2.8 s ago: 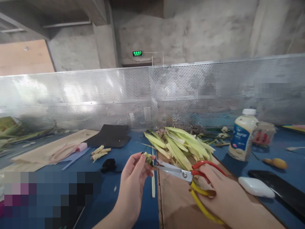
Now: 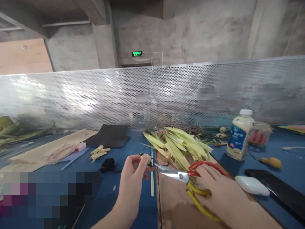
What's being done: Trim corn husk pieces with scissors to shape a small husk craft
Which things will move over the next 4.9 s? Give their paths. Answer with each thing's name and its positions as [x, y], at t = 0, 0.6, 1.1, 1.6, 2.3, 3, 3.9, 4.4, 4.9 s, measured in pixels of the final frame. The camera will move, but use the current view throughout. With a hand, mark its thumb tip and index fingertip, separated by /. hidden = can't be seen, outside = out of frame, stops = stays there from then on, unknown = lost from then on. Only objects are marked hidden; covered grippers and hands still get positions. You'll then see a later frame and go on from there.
left hand: [148, 154]/[144, 158] [150, 155]/[145, 161] [151, 157]/[150, 151] [150, 156]/[148, 146] [150, 157]/[149, 149] [150, 157]/[143, 146] [151, 157]/[151, 157] [156, 160]/[156, 161] [161, 163]/[159, 162]

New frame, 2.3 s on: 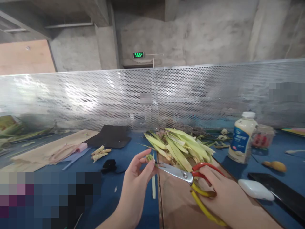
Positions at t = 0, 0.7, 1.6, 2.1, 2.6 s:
small woven corn husk craft: [150, 158] [148, 157] [147, 158] [151, 160] [155, 163]
left hand: [152, 159]/[151, 151] [151, 158]/[145, 147] [153, 159]/[153, 159] [158, 162]/[158, 163] [163, 165]/[161, 164]

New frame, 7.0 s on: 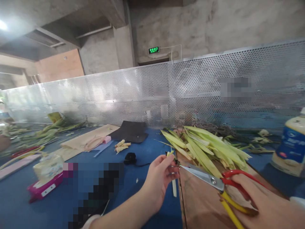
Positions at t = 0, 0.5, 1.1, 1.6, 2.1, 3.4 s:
left hand: [173, 155]/[173, 160] [167, 154]/[167, 158] [172, 157]/[176, 158] [174, 159]/[176, 160] [176, 159]/[176, 161] [177, 159]/[176, 161]

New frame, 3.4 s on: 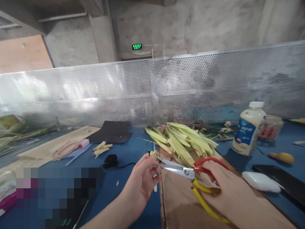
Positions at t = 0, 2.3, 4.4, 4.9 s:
left hand: [156, 156]/[154, 157] [156, 158]/[160, 156] [159, 162]/[162, 159] [160, 163]/[163, 159]

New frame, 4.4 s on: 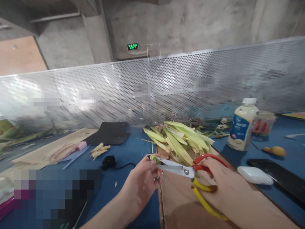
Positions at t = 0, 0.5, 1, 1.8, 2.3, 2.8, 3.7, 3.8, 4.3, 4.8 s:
red and yellow handled scissors: hidden hidden [195, 168] [203, 171] [198, 173] [190, 169] [188, 171] [187, 171] [185, 172] [186, 174]
left hand: [155, 161]/[159, 158] [156, 162]/[159, 158] [155, 161]/[157, 157] [155, 156]/[158, 156] [158, 157]/[159, 153] [156, 157]/[151, 155] [154, 155]/[149, 160] [154, 155]/[149, 160] [153, 156]/[147, 162] [153, 156]/[146, 164]

